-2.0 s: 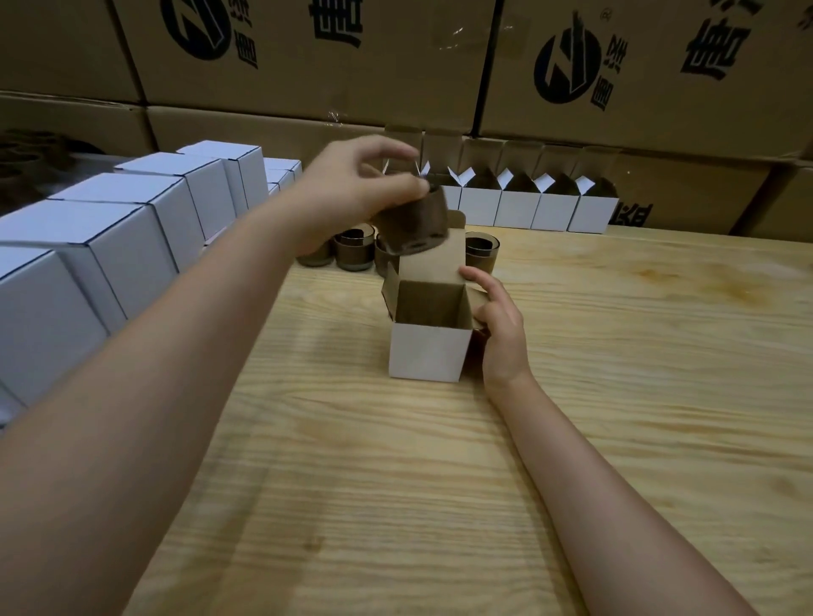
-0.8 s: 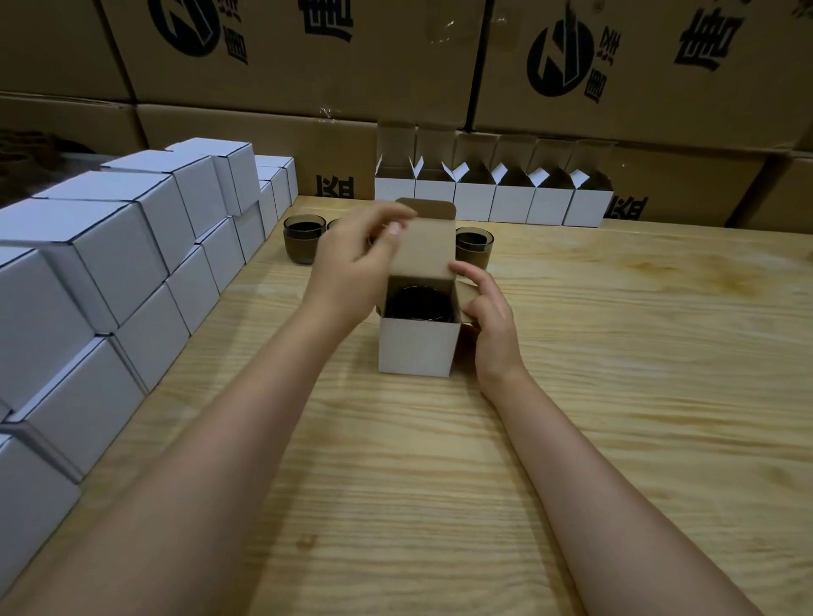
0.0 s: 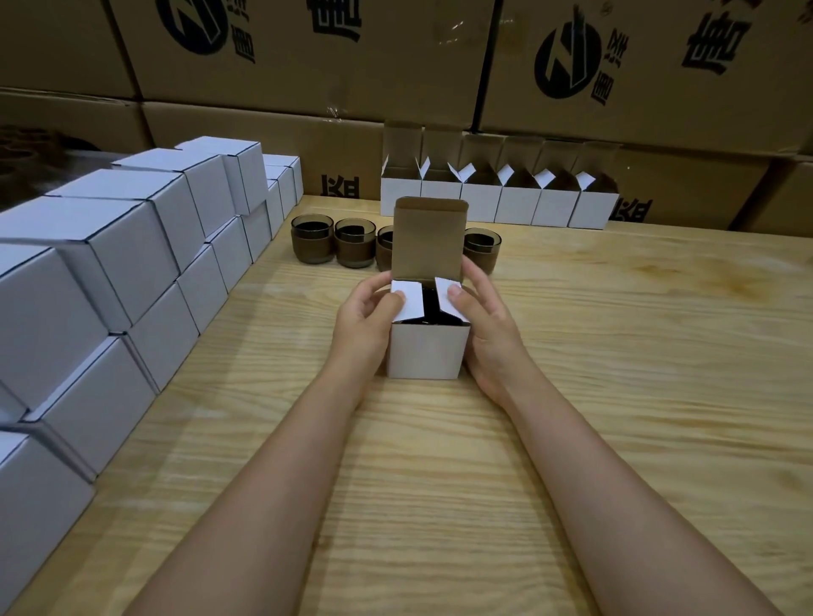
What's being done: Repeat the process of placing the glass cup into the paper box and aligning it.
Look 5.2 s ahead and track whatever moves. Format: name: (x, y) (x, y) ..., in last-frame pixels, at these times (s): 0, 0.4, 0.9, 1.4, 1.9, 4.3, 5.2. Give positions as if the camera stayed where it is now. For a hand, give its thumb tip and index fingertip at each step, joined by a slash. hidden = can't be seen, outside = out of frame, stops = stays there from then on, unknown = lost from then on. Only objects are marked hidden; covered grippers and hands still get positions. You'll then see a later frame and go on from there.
white paper box: (427, 333) (427, 334) (425, 334) (423, 333) (423, 332) (243, 137) (243, 137)
white paper box: (400, 188) (400, 188) (400, 188) (400, 188) (400, 188) (388, 177) (388, 134)
left hand: (397, 294)/(399, 272) (399, 288)/(399, 260) (387, 275)/(405, 280) (415, 301)/(402, 278) (414, 320)/(404, 282) (401, 341)/(400, 344) (388, 304)/(391, 306)
right hand: (446, 288)/(448, 256) (446, 289)/(454, 255) (440, 308)/(447, 297) (436, 309)/(445, 298) (454, 310)/(444, 312) (377, 161)/(379, 173) (395, 174)/(415, 176)

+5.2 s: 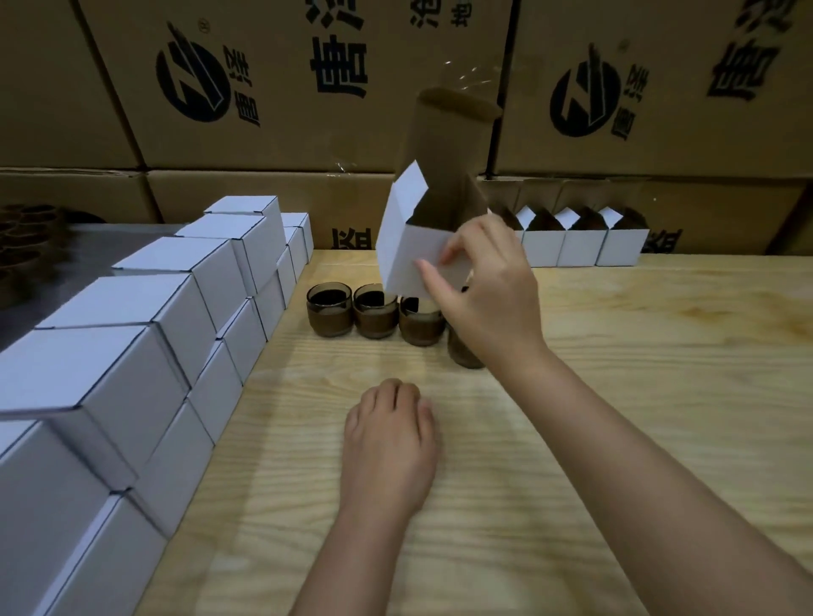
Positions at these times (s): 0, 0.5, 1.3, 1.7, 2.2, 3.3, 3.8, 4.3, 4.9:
white paper box: (429, 241) (462, 397) (462, 427) (473, 437) (474, 437) (468, 433) (467, 433) (466, 429) (460, 431)
smoky glass cup with brown sleeve: (330, 310) (330, 310) (330, 310) (330, 310) (330, 310) (360, 375) (383, 384) (396, 301) (464, 387)
left hand: (423, 395)/(424, 392) (388, 363)/(402, 358) (442, 388)/(433, 328) (421, 388)/(410, 375) (355, 345)/(361, 330) (347, 322)/(339, 363) (390, 380)/(382, 383) (409, 272)/(384, 279) (505, 354)/(462, 365)
right hand: (426, 259)/(449, 259) (469, 413)/(483, 415) (524, 372)/(526, 399) (530, 391)/(497, 340) (500, 395)/(485, 350) (501, 386)/(486, 345) (503, 387)/(485, 344) (501, 385)/(486, 341) (512, 379)/(483, 343)

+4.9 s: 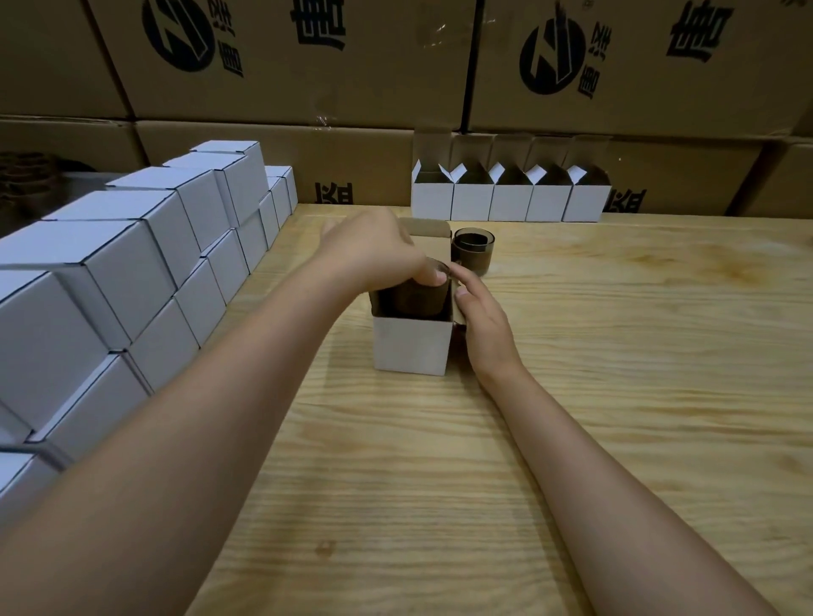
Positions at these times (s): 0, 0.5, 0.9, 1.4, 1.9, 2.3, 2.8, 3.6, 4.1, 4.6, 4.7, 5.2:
white paper box: (412, 333) (414, 332) (413, 329) (410, 336) (410, 335) (407, 337) (408, 334) (403, 328) (311, 290) (292, 238) (297, 231) (299, 221)
smoky glass cup with brown sleeve: (414, 292) (430, 297) (413, 309) (413, 309) (413, 309) (413, 309) hidden hidden hidden hidden hidden hidden
left hand: (449, 262)/(414, 274) (449, 296)/(399, 308) (347, 240)/(362, 232) (371, 294)/(371, 278) (374, 293)/(376, 277) (376, 290)/(379, 272) (375, 291)/(380, 284) (368, 293)/(370, 282) (341, 314)/(313, 293) (296, 254)/(281, 213) (298, 252)/(282, 206) (300, 249)/(295, 205)
right hand: (457, 289)/(437, 263) (458, 290)/(437, 262) (456, 289)/(437, 261) (482, 261)/(460, 256) (425, 292)/(422, 256) (414, 287)/(422, 275) (417, 326)/(416, 295) (429, 308)/(411, 301) (446, 283)/(424, 268) (440, 289)/(414, 278) stops

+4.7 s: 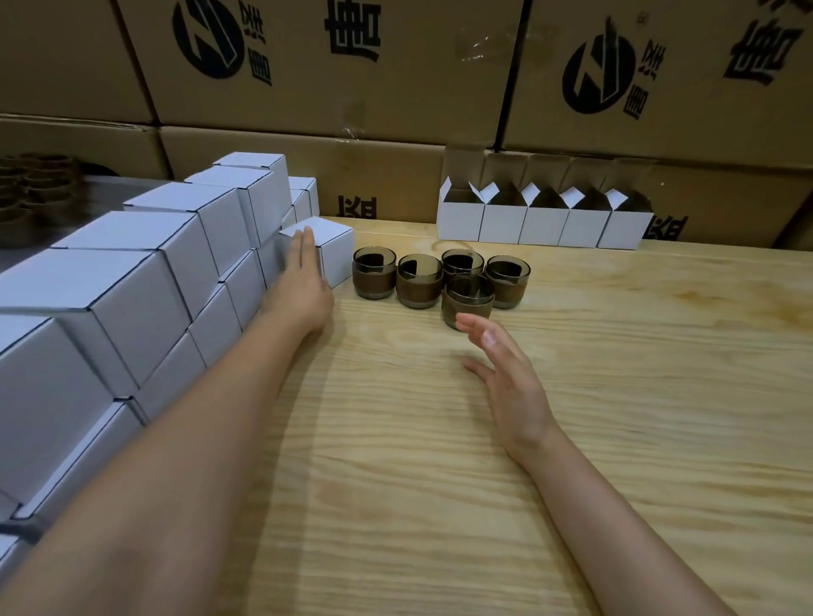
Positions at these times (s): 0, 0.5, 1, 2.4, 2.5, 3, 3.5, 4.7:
white paper box: (460, 213) (460, 213) (460, 213) (461, 203) (460, 183) (451, 304) (432, 352) (433, 364)
left hand: (320, 275)/(306, 225) (323, 270)/(319, 223) (387, 309)/(390, 319) (406, 342)/(398, 346) (404, 340)/(398, 345) (372, 307)/(394, 321) (427, 311)/(410, 286) (372, 304)/(402, 291)
right hand: (479, 336)/(450, 320) (481, 336)/(449, 323) (468, 340)/(442, 327) (460, 212)/(462, 215) (463, 197)/(463, 190) (444, 320)/(468, 318) (422, 363)/(432, 355) (481, 325)/(464, 294)

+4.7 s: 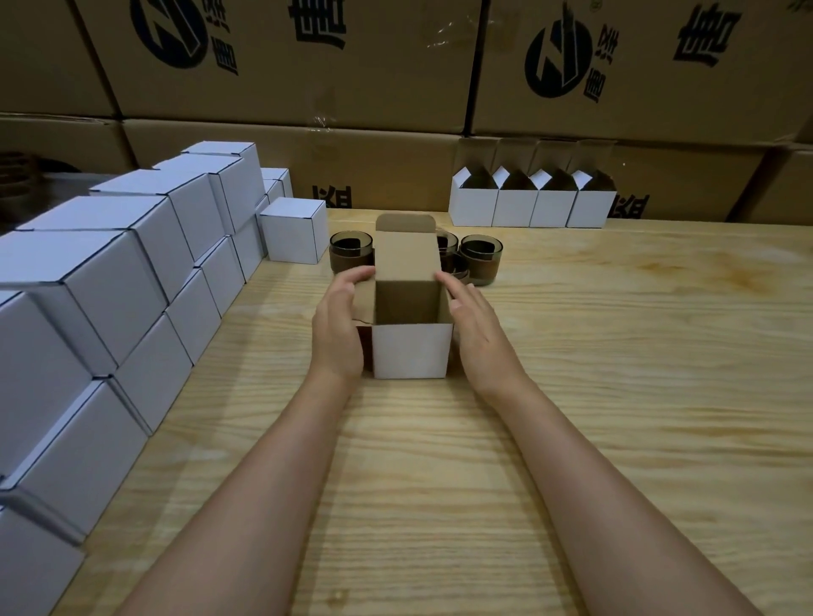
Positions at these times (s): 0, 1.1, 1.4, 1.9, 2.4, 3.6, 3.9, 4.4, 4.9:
smoky glass cup with brown sleeve: (456, 268) (489, 277) (466, 231) (401, 298) (410, 308) (410, 308) (410, 308) hidden hidden
left hand: (349, 279)/(378, 268) (364, 297)/(368, 261) (374, 286)/(377, 262) (367, 278)/(380, 262) (369, 279)/(381, 261) (383, 288)/(395, 271) (377, 276)/(396, 274) (380, 269)/(397, 272) (398, 311)/(400, 271)
right hand: (456, 296)/(439, 268) (480, 255)/(497, 270) (469, 202)/(488, 219) (380, 295)/(415, 307) (393, 265)/(405, 290) (423, 287)/(424, 255) (427, 285)/(423, 272) (424, 320)/(426, 296) (436, 314)/(422, 304)

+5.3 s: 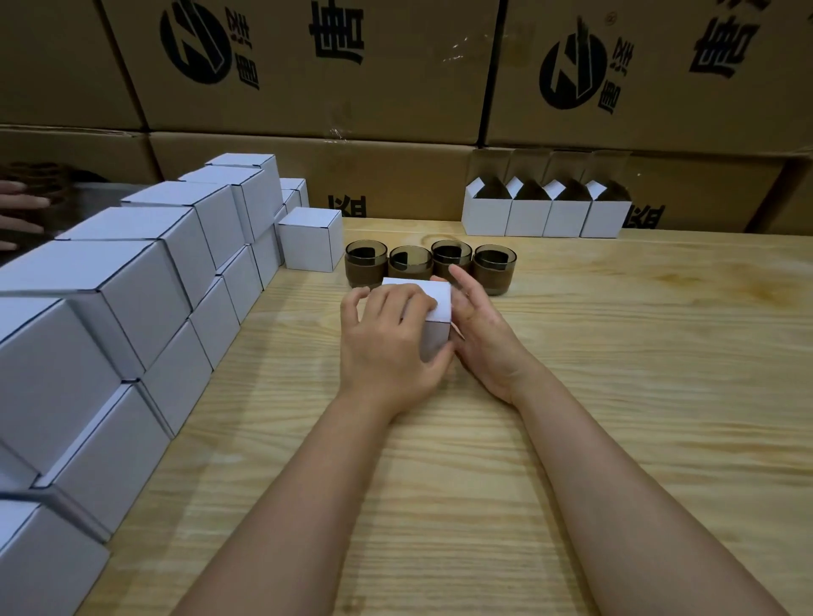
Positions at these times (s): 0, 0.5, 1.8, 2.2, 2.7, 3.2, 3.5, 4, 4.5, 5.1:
white paper box: (417, 315) (297, 272) (298, 253) stops
white paper box: (485, 210) (485, 210) (485, 210) (483, 208) (485, 178) (437, 294) (430, 304) (429, 320) (426, 330) (427, 336)
left hand: (449, 338)/(424, 313) (314, 283)/(296, 255) (359, 316)/(357, 314) (362, 318)/(361, 312) (362, 315)/(357, 312) (372, 283)/(365, 313) (407, 291)/(392, 250) (406, 295)/(396, 243) (389, 293)/(404, 256) (397, 312)/(408, 279)
right hand: (441, 290)/(444, 267) (461, 284)/(434, 281) (519, 205)/(502, 211) (491, 210)/(482, 209) (489, 175)/(495, 183) (417, 303)/(430, 304) (412, 318)/(421, 322) (474, 278)/(474, 285) (471, 296)/(446, 263) (520, 259)/(509, 240)

